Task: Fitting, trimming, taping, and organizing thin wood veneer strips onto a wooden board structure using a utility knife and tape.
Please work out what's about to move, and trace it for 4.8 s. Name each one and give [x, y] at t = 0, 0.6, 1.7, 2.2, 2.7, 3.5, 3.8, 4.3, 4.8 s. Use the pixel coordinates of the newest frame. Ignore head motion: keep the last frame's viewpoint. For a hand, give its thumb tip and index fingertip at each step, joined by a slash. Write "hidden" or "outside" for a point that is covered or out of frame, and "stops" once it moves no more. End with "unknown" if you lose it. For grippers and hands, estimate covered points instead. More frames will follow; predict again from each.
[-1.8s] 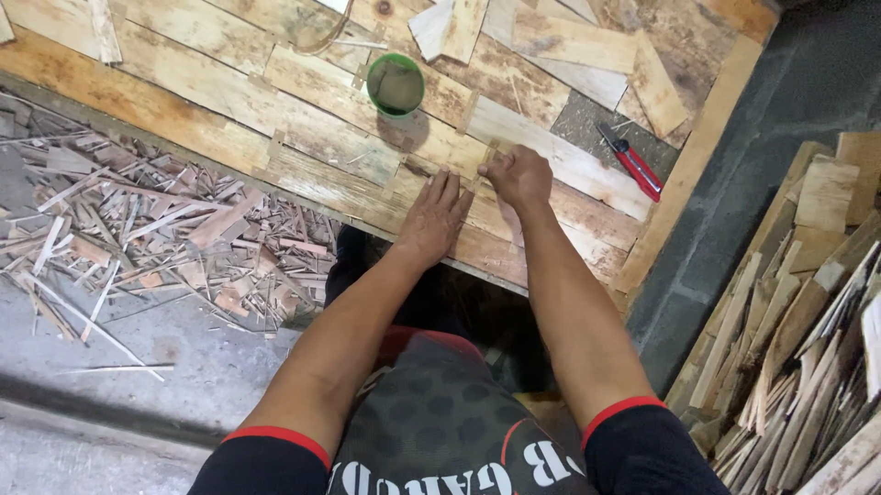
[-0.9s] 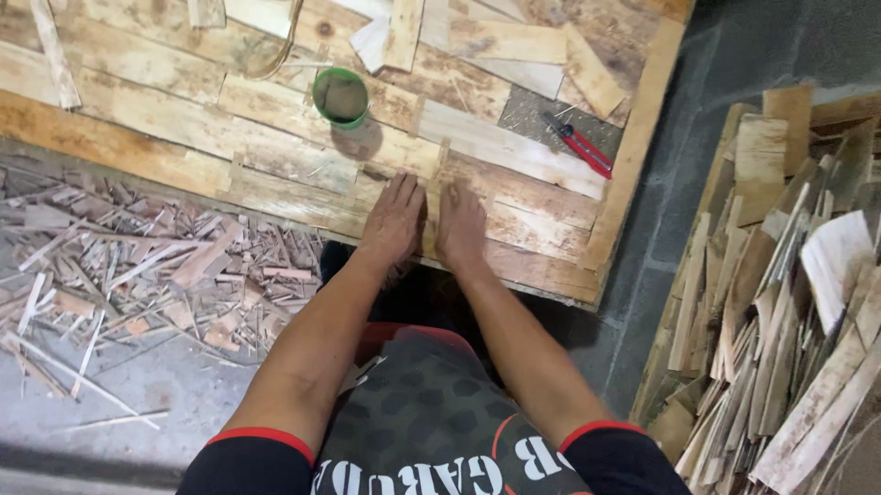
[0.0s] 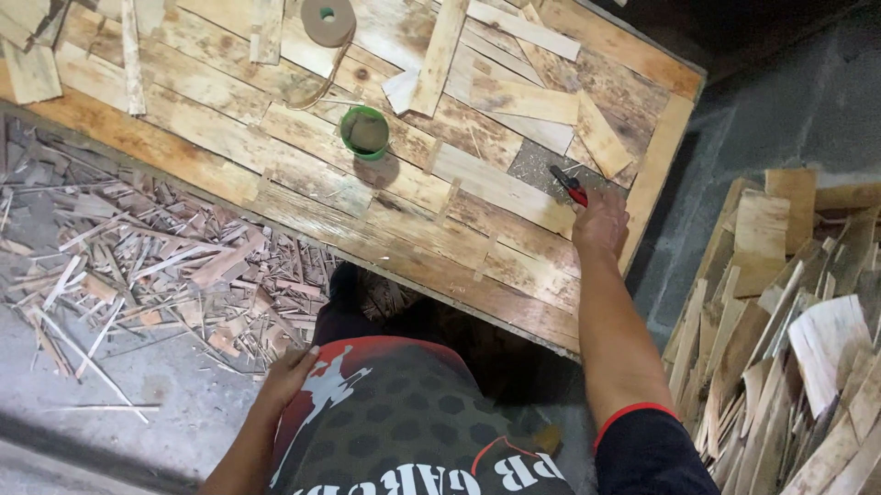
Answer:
red utility knife: [573, 188] [569, 192] [499, 216] [498, 204] [490, 189] [471, 187] [473, 193] [477, 197] [471, 201]
gray-streaked wide veneer strip: [32, 69] [32, 69] [32, 69] [23, 79] [42, 77] [137, 81] [124, 63] [138, 49] [151, 31]
left hand: [315, 351]/[311, 354] [293, 333]/[294, 339] [172, 119]/[179, 120] [79, 107]/[29, 104] [87, 110]/[16, 104] [170, 154]/[165, 147] [140, 122]/[138, 117] [142, 87]/[123, 77] [158, 83]/[138, 69]
right hand: [580, 211]/[586, 188] [554, 205]/[574, 193] [474, 196]/[474, 199] [465, 191]/[465, 191] [454, 180]/[455, 178] [434, 178]/[436, 175] [436, 184]/[437, 181] [441, 189]/[442, 187] [435, 190]/[436, 188]

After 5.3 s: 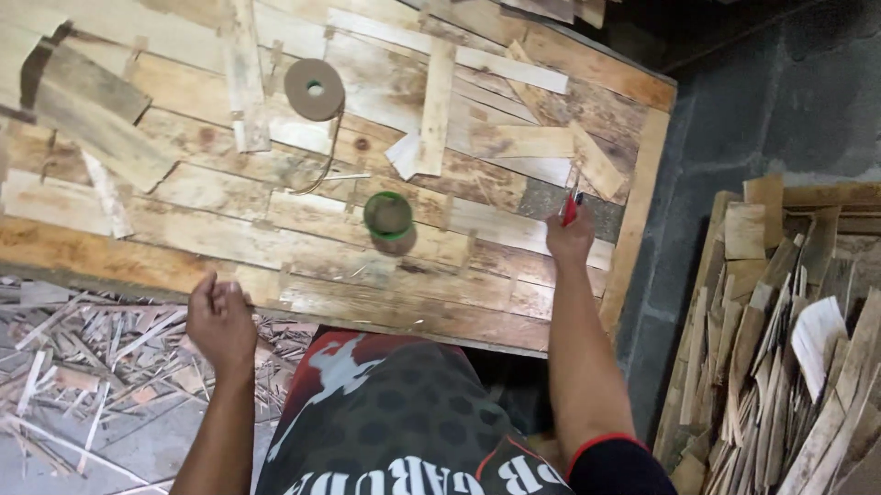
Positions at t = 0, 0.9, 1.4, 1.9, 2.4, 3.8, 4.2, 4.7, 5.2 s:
red utility knife: [570, 209] [576, 144] [572, 129] [552, 161] [557, 267] [642, 270] [650, 272] [637, 274] [634, 268]
brown-speckled veneer strip: [570, 127] [567, 113] [563, 111] [549, 153] [541, 214] [581, 240] [574, 247] [580, 243] [587, 227]
short pale yellow veneer strip: [523, 142] [523, 142] [520, 122] [493, 108] [457, 93] stops
left hand: [235, 287]/[216, 272] [452, 171]/[444, 151] [493, 186]/[487, 171] [485, 118]/[492, 127] [493, 107]/[492, 113] [491, 222]/[495, 209] [490, 216]/[488, 213] [506, 220]/[497, 203] [512, 215]/[520, 215]
right hand: [555, 213]/[565, 202] [569, 162]/[585, 126] [550, 152]/[571, 124] [530, 181]/[573, 150] [535, 283]/[572, 259] [620, 266]/[629, 258] [635, 260]/[631, 254] [619, 260]/[619, 261] [618, 253]/[615, 255]

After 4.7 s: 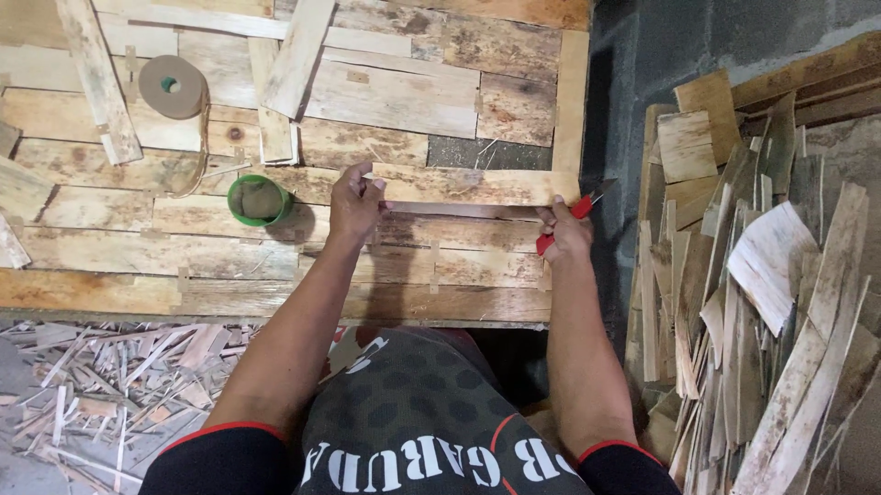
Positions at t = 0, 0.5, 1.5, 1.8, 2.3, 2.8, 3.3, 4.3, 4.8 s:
red utility knife: [582, 208] [600, 201] [611, 192] [606, 190] [604, 189] [606, 191] [583, 183] [568, 169] [563, 169]
brown-speckled veneer strip: [475, 187] [497, 167] [514, 166] [514, 164] [514, 163] [514, 160] [512, 160] [507, 159] [500, 160]
left hand: [381, 179]/[372, 162] [389, 172]/[401, 170] [403, 199]/[420, 166] [404, 201]/[420, 167] [407, 202]/[421, 162] [402, 196]/[420, 162] [401, 198]/[420, 162] [488, 196]/[515, 170] [510, 206]/[534, 169]
right hand: [556, 196]/[560, 197] [577, 189]/[576, 191] [587, 182]/[592, 190] [584, 181]/[592, 191] [582, 182]/[594, 192] [578, 181]/[594, 187] [558, 183]/[579, 181] [555, 184]/[571, 175] [544, 179]/[558, 162]

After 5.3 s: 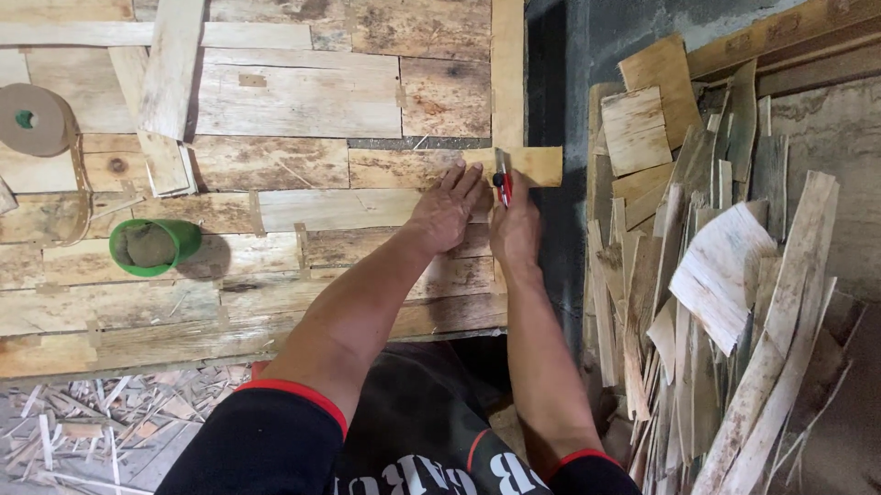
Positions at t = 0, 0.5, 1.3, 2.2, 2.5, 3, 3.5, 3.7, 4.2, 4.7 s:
red utility knife: [504, 184] [495, 180] [494, 176] [493, 193] [495, 202] [494, 211] [493, 178] [494, 177] [492, 176] [493, 197]
right hand: [500, 203]/[517, 170] [495, 201]/[507, 168] [506, 204]/[505, 174] [501, 215]/[498, 183] [507, 231]/[502, 199] [504, 233]/[506, 205] [498, 199]/[505, 168] [497, 197]/[503, 166] [504, 200]/[501, 170] [504, 222]/[499, 193]

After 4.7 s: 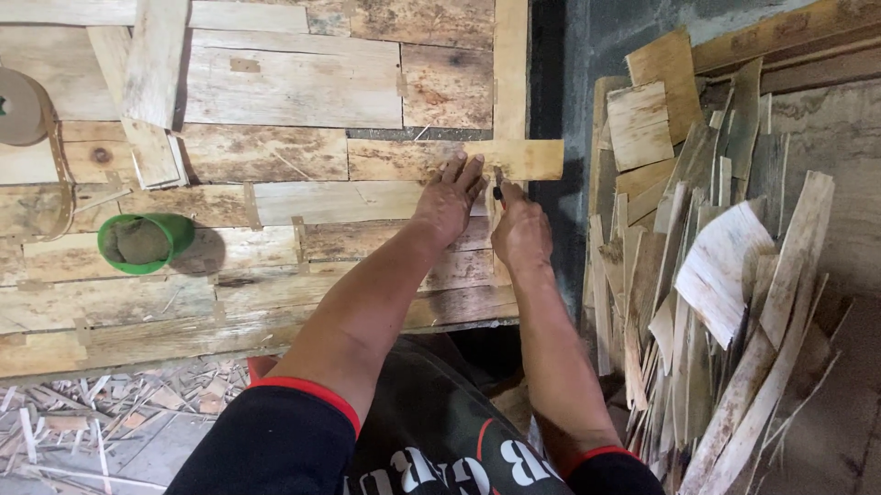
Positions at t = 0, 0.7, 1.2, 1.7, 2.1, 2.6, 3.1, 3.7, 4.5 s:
red utility knife: [498, 190] [498, 212] [501, 176] [497, 170] [498, 175] [508, 206] [566, 155] [563, 151] [531, 236]
brown-speckled veneer strip: [439, 159] [442, 163] [444, 163] [442, 162] [441, 161] [443, 152] [444, 160] [441, 158] [419, 160]
left hand: [462, 204]/[487, 174] [465, 207]/[490, 176] [458, 205]/[491, 177] [459, 205]/[490, 175] [458, 207]/[491, 176] [468, 221]/[488, 173] [460, 220]/[494, 165] [456, 222]/[494, 169] [458, 211]/[493, 170]
right hand: [509, 215]/[504, 186] [505, 236]/[510, 208] [506, 196]/[513, 166] [505, 192]/[508, 158] [506, 199]/[507, 165] [517, 226]/[514, 196] [553, 163]/[578, 146] [545, 163]/[573, 146] [513, 232]/[521, 238]

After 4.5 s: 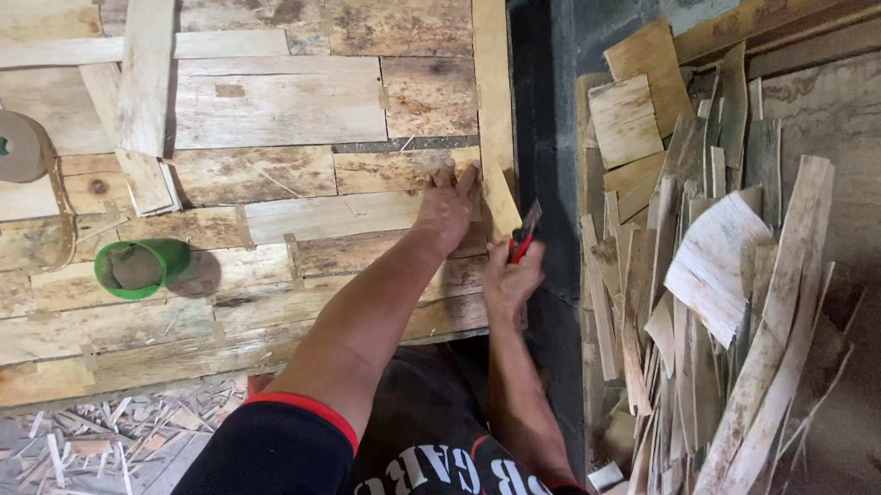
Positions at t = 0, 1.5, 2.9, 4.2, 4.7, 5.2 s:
red utility knife: [522, 239] [479, 296] [500, 210] [518, 220] [481, 162] [417, 136]
small yellow veneer offcut: [501, 203] [435, 288] stops
left hand: [449, 219]/[481, 176] [442, 215]/[492, 179] [455, 202]/[484, 178] [454, 209]/[466, 176] [405, 200]/[392, 167] [374, 209]/[366, 170]
right hand: [504, 236]/[512, 242] [465, 302]/[469, 304] [501, 237]/[505, 209] [505, 255]/[512, 211] [472, 184]/[470, 173] [436, 165]/[417, 156]

